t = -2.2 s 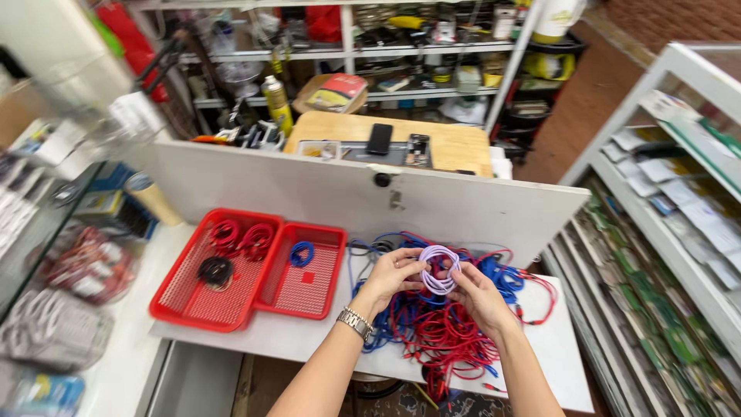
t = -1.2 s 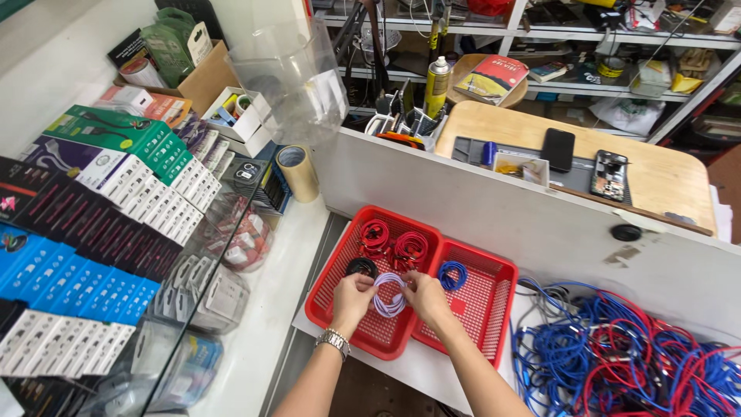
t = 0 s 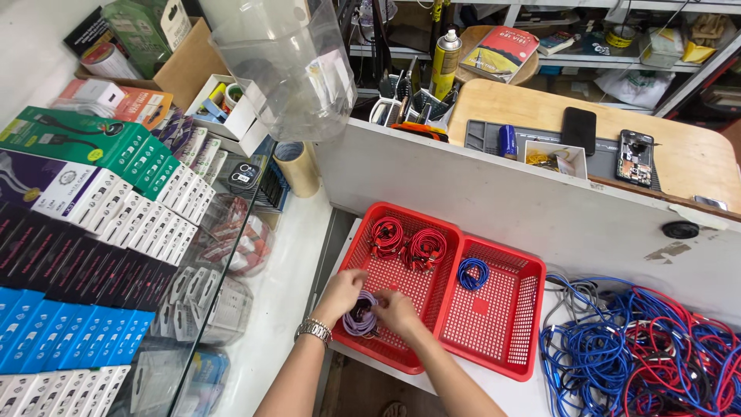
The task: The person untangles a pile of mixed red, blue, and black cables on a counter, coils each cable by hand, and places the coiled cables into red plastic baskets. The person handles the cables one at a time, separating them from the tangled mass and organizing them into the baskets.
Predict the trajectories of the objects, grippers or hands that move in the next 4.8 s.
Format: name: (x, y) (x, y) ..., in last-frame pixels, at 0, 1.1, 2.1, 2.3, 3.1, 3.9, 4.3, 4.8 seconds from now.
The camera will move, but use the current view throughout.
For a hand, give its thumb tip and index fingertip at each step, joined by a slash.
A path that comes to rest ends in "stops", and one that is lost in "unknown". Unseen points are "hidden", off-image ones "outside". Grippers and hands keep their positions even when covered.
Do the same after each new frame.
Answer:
coiled black cable: (361, 308) (378, 323) stops
white cable: hidden (572, 332) (572, 332) (572, 332) (572, 332) (675, 287) (635, 313) outside
tangled pile of red and blue cables: (643, 353) (643, 353) outside (696, 416) outside stops
left hand: (360, 280)/(366, 276) (580, 320)/(584, 318) (735, 361)/(719, 348) outside/(738, 337) (634, 311)/(638, 302) outside outside/(716, 292) (682, 340)/(669, 337)
right hand: (375, 309)/(375, 298) (625, 341)/(629, 342) outside outside outside outside outside outside

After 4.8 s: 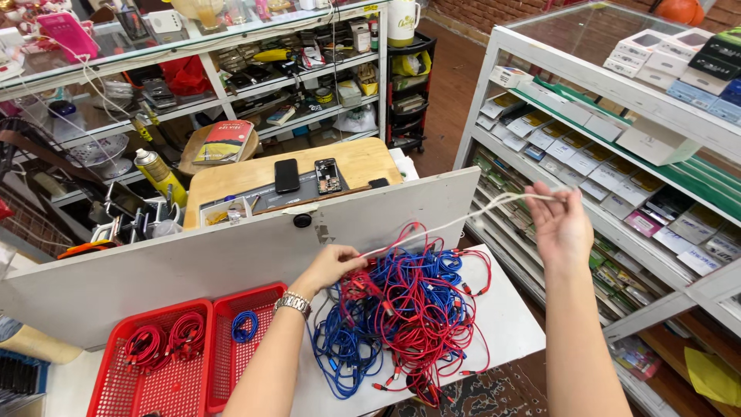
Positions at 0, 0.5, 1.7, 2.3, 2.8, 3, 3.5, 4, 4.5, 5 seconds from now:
white cable: (446, 224) (385, 273) (392, 226) (419, 247) (389, 267) (362, 300) (401, 277) (399, 249) (440, 253) (413, 264)
left hand: (364, 264)/(364, 266) (382, 281)/(379, 276) (320, 204)/(336, 212) (408, 237)/(418, 251) (377, 226)/(398, 227) (351, 210)/(375, 207) (359, 242)/(380, 242) (373, 212)/(384, 214) (427, 261)/(431, 280) (412, 240)/(411, 255)
right hand: (580, 191)/(558, 198) (392, 278)/(391, 273) (495, 259)/(491, 271) (450, 269)/(447, 255) (405, 272)/(400, 275) (376, 320)/(371, 342) (433, 269)/(430, 287) (435, 279)/(433, 282) (475, 232)/(468, 234) (434, 274)/(429, 285)

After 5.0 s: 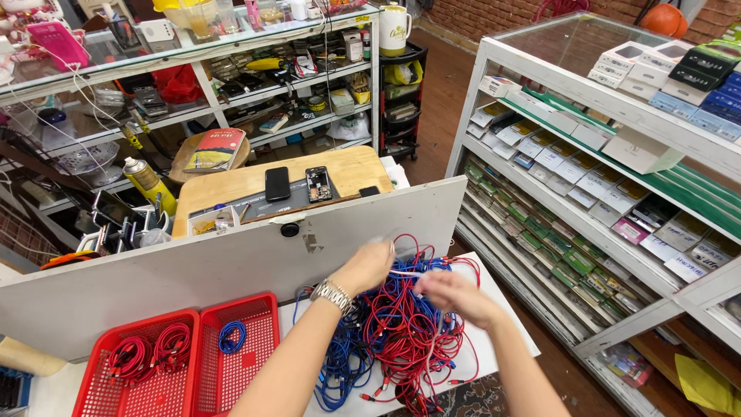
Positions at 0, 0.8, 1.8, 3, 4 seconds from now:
white cable: (405, 273) (422, 285) (398, 246) (430, 296) (345, 314)
left hand: (402, 249)/(401, 264) (414, 275)/(414, 298) (414, 247)/(410, 250) (430, 294)/(427, 285) (338, 313)/(337, 298)
right hand: (424, 284)/(419, 295) (443, 266)/(441, 273) (404, 304)/(395, 300) (443, 290)/(443, 283) (367, 298)/(363, 295)

